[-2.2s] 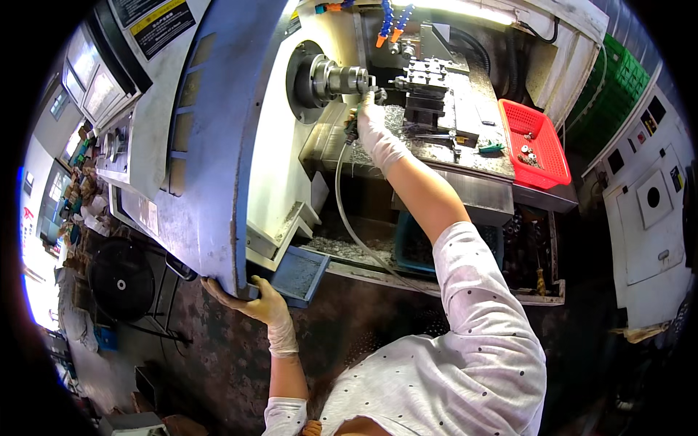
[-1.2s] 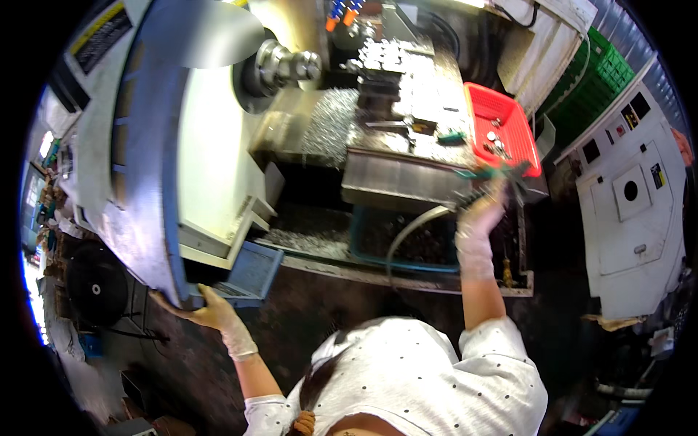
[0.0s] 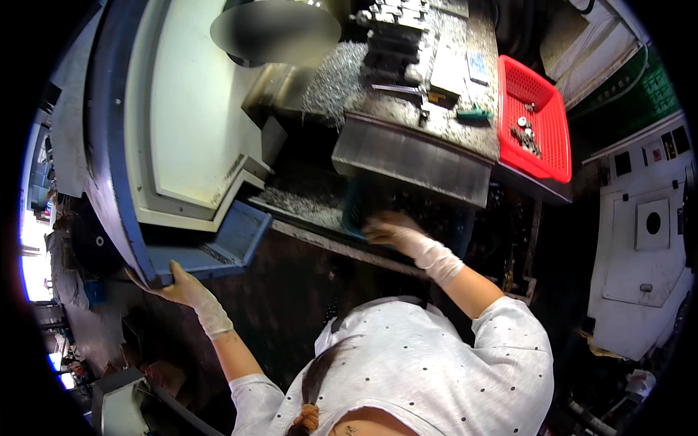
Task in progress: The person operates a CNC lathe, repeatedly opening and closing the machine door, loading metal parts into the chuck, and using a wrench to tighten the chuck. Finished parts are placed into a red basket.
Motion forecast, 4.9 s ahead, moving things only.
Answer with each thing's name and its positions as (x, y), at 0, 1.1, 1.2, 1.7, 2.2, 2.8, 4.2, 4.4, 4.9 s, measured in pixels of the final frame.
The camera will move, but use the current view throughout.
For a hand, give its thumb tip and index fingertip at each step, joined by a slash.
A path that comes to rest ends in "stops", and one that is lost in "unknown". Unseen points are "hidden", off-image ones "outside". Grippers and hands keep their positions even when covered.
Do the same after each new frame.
small round metal part: hidden (326, 8) (328, 5) (324, 10) (320, 16) hidden (330, 17) (316, 16) (308, 18)
left hand: (169, 264)/(130, 269) (191, 268)/(152, 275) (193, 266)/(153, 274) (105, 259)/(81, 265) (58, 150)/(54, 128) (78, 129)/(56, 127) (75, 147)/(60, 140) (65, 157)/(52, 144) (55, 162)/(43, 144)
right hand: (373, 223)/(365, 217) (322, 9)/(351, 9) (321, 11)/(348, 7) (318, 17)/(333, 16) (324, 14)/(346, 13) (304, 20)/(310, 14) (328, 18)/(345, 13) (318, 17)/(335, 13) (312, 23)/(331, 16)

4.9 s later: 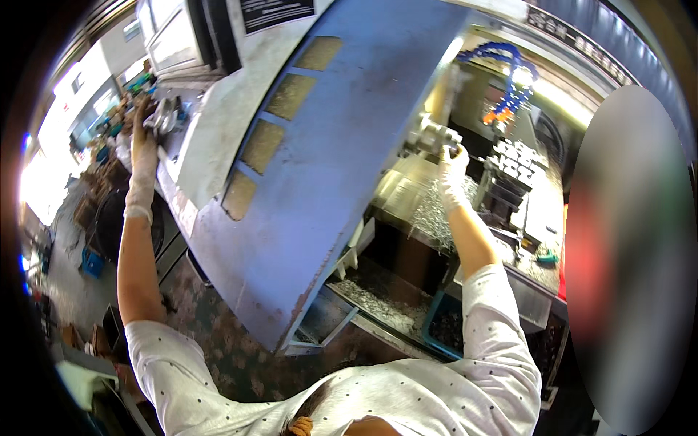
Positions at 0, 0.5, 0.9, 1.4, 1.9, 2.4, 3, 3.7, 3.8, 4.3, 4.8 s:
small round metal part: (454, 148) (456, 150) (448, 148) (461, 152) (485, 160) hidden hidden hidden hidden hidden hidden
left hand: (150, 129)/(146, 97) (147, 134)/(144, 100) (136, 142)/(131, 117) (208, 147)/(175, 109) (191, 306)/(155, 271) (534, 429)/(541, 423) outside unknown
right hand: (441, 146)/(454, 145) (445, 150)/(460, 147) (443, 149)/(456, 147) (436, 157)/(443, 150) (462, 363)/(475, 348) outside unknown

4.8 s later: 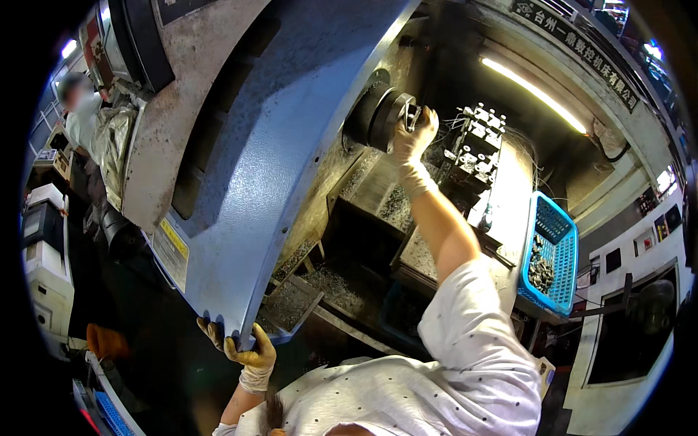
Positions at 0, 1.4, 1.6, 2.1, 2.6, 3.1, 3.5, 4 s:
left hand: (245, 327)/(223, 336) (227, 310)/(192, 316) (229, 313)/(193, 319) (232, 319)/(210, 325) (245, 324)/(226, 327) (241, 332)/(215, 337) (265, 326)/(234, 331) (184, 368)/(163, 355)
right hand: (400, 120)/(419, 113) (436, 305)/(439, 308) (436, 310)/(438, 310) (411, 141)/(410, 138) (411, 137)/(410, 135) (402, 134)/(403, 134) (413, 103)/(412, 91) (419, 115)/(425, 115)

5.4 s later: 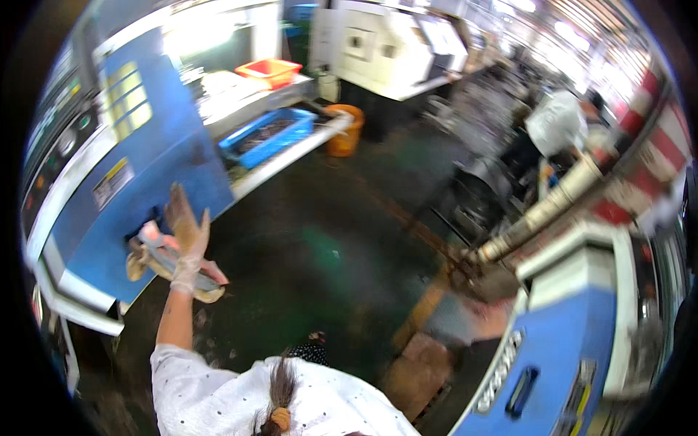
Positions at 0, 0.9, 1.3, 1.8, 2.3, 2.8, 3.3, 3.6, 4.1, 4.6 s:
slim machined metal part: hidden hidden (148, 129) (171, 126) hidden hidden hidden hidden hidden hidden
green air blow gun with hose: hidden hidden hidden hidden hidden hidden (312, 122) (297, 145) (304, 122) hidden
left hand: (203, 209)/(179, 184) (209, 172)/(200, 163) (216, 188)/(209, 173) (208, 191)/(201, 174) (187, 194)/(177, 186) (185, 189)/(173, 177) (194, 185)/(189, 169) (197, 177)/(192, 158) (208, 174)/(204, 157) (208, 176)/(204, 160)
right hand: (431, 342)/(437, 337) (176, 131)/(173, 132) (148, 135)/(149, 132) (174, 133)/(170, 129) (320, 110)/(323, 103) (316, 130)/(323, 132) (312, 124)/(322, 123) (305, 148)/(301, 139) (308, 122)/(303, 123) (157, 145)/(157, 148)

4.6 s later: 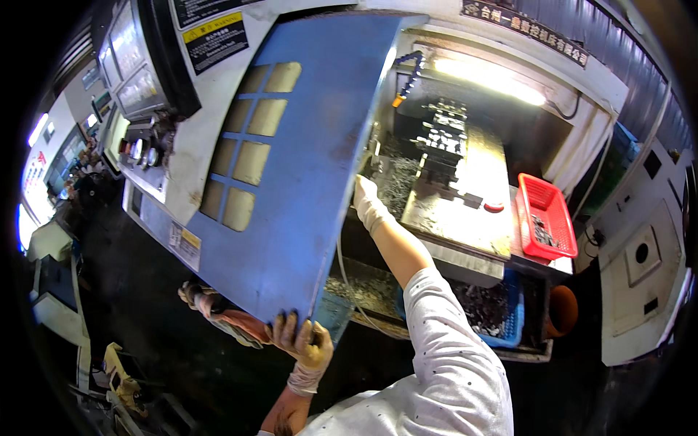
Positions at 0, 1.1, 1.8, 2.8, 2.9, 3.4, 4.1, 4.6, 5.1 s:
green air blow gun with hose: hidden (346, 187) (533, 269) hidden hidden hidden hidden hidden hidden
left hand: (308, 324)/(304, 323) (302, 327)/(299, 326) (273, 329)/(257, 331) (271, 332)/(251, 327) (272, 334)/(254, 332) (284, 342)/(269, 344) (316, 358)/(283, 356) (133, 196)/(117, 172) (127, 186)/(121, 150)
right hand: (352, 174)/(350, 176) (358, 170)/(355, 173) (516, 271)/(519, 263) (475, 309)/(476, 308) (473, 316)/(473, 315) (356, 156)/(364, 149) (363, 150)/(366, 136) (390, 143)/(393, 133) (384, 145)/(387, 135)

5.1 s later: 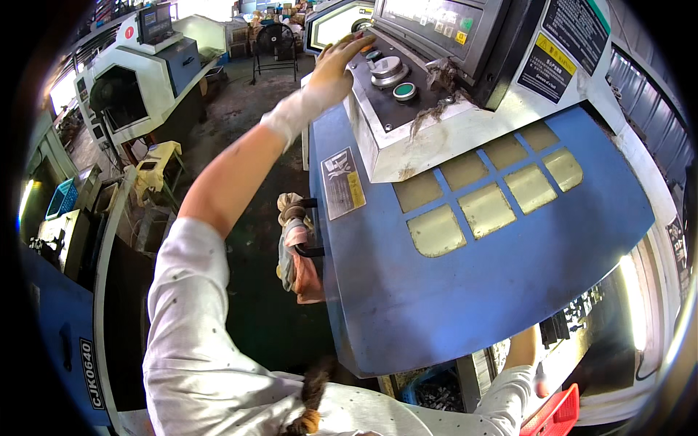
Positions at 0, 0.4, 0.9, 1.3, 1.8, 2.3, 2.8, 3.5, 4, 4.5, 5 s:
small round metal part: hidden hidden hidden hidden hidden hidden hidden (377, 30) (388, 41) (383, 44) hidden
left hand: (346, 71)/(372, 39) (448, 146)/(422, 87) (225, 389)/(222, 377) (177, 317)/(178, 315) (219, 158)/(222, 158) (205, 154)/(205, 159) (239, 89)/(238, 92) (310, 29)/(308, 20) stops
right hand: (538, 266)/(546, 261) (533, 258)/(542, 252) (372, 402)/(378, 394) (314, 303)/(345, 298) (341, 263)/(347, 274) (312, 178)/(317, 186) (292, 97)/(294, 99) (366, 35)/(367, 37) (391, 42)/(388, 43) (390, 44)/(387, 45) (386, 59)/(392, 57)

